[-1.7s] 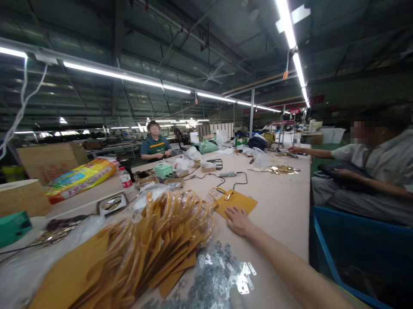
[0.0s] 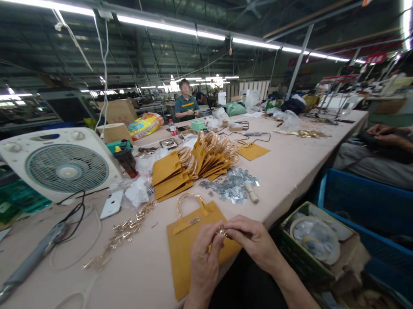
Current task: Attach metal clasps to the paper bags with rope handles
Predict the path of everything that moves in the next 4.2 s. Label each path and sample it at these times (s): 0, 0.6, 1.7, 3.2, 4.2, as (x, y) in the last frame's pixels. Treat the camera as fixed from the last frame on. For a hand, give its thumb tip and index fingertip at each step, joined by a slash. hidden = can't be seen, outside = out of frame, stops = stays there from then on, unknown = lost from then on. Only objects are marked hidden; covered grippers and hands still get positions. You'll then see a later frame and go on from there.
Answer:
mustard bag panel with handle: (194, 245) (194, 245) (208, 243) (214, 251) (215, 255)
gold twist-lock clasp: (221, 231) (231, 242) (211, 215) (199, 216) (193, 219)
left hand: (221, 235)/(223, 226) (229, 244)/(234, 235) (175, 235)/(164, 224) (174, 225)/(184, 215) (174, 224)/(182, 213)
right hand: (228, 233)/(221, 230) (235, 236)/(231, 242) (207, 223)/(209, 218) (202, 218)/(199, 215) (199, 222)/(191, 218)

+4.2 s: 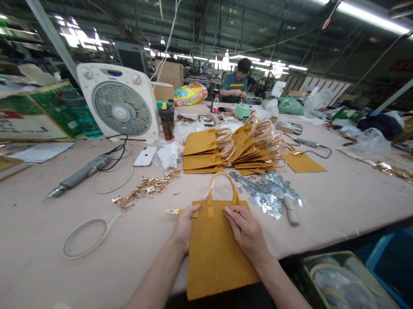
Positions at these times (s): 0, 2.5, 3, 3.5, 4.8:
thin roll of white tape: (86, 238) (86, 238) (86, 238) (86, 238) (107, 228)
left hand: (203, 205)/(211, 197) (83, 302)/(72, 285) outside outside (107, 244)/(116, 228)

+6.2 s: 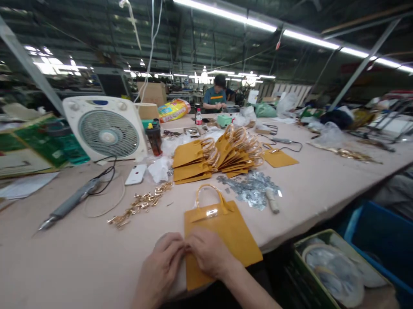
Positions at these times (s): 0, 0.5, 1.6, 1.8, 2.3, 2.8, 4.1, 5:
mustard bag panel with handle: (223, 238) (214, 241) (213, 247) (214, 246) stops
left hand: (184, 246)/(189, 247) (156, 237)/(153, 219) (206, 213)/(211, 211) (202, 208)/(208, 207) (200, 208)/(206, 206) (203, 214)/(208, 208) (201, 211)/(206, 207) (177, 198)/(186, 196)
right hand: (189, 250)/(186, 253) (227, 211)/(226, 212) (213, 205)/(213, 208) (213, 208)/(212, 210) (212, 209)/(212, 212) (212, 209)/(211, 213) (216, 209)/(209, 205) (212, 212)/(211, 216)

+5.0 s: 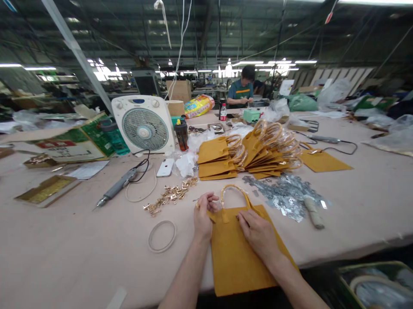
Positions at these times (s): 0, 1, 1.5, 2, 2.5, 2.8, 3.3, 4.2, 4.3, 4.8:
mustard bag panel with handle: (244, 251) (243, 245) (229, 237) (227, 221) (244, 239) (242, 249) (251, 250) stops
gold twist-lock clasp: hidden (243, 215) (233, 213) (225, 211) (232, 212) (239, 214) hidden hidden hidden (242, 215)
small gold metal clasp: hidden hidden hidden (176, 194) (194, 188) (203, 186) (230, 222) (237, 218) (234, 218) (225, 221)
left hand: (205, 196)/(213, 195) (212, 214)/(223, 216) (196, 210)/(217, 209) (194, 210)/(208, 204) (205, 215)/(218, 210) (209, 212)/(220, 211) unknown
right hand: (241, 216)/(239, 220) (272, 205)/(257, 206) (192, 200)/(189, 196) (179, 199)/(173, 195) (192, 194)/(186, 193) (203, 189)/(199, 184) (240, 230)/(230, 232) (240, 223)/(238, 218) (236, 222)/(233, 218) (226, 225)/(224, 223)

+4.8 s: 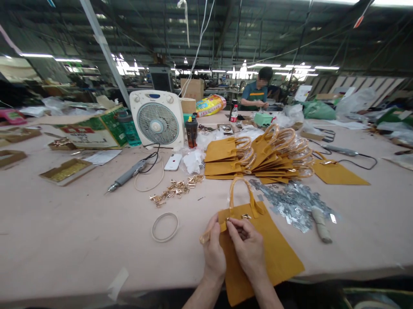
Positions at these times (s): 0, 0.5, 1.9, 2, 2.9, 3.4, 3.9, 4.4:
mustard bag panel with handle: (255, 251) (241, 231) (247, 233) (248, 239) (247, 267) (246, 267) (248, 271) (250, 263)
gold twist-lock clasp: (246, 216) hidden (236, 213) (240, 214) (243, 229) hidden hidden hidden
small gold metal clasp: (228, 220) (215, 220) (214, 221) (217, 223) hidden hidden hidden hidden
small gold metal clasp: hidden hidden (195, 177) (204, 178) (285, 225) (263, 234) (259, 234) (266, 221)
left hand: (217, 222)/(220, 214) (206, 217)/(213, 213) (199, 211)/(208, 210) (202, 212)/(211, 209) (236, 211)/(246, 207) (258, 219)/(258, 223) (289, 221)/(281, 220) (263, 223)/(257, 212)
right hand: (229, 224)/(227, 222) (223, 220)/(221, 215) (196, 180)/(196, 175) (206, 182)/(207, 175) (284, 224)/(280, 225) (270, 236)/(267, 239) (266, 238)/(262, 237) (267, 222)/(265, 223)

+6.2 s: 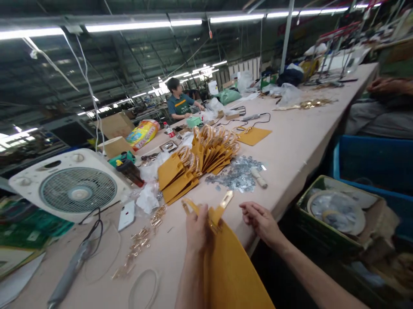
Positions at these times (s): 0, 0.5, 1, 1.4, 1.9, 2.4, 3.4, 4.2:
mustard bag panel with handle: (229, 266) (222, 276) (216, 263) (214, 265) (215, 262) (218, 260) stops
left hand: (205, 204)/(209, 220) (212, 221)/(213, 207) unknown
right hand: (248, 208)/(240, 208) (242, 219)/(218, 236) (223, 212)/(221, 201) (222, 218)/(218, 211) (204, 225)/(198, 217) (203, 228)/(201, 225) (206, 226)/(198, 224) (200, 227)/(194, 225)

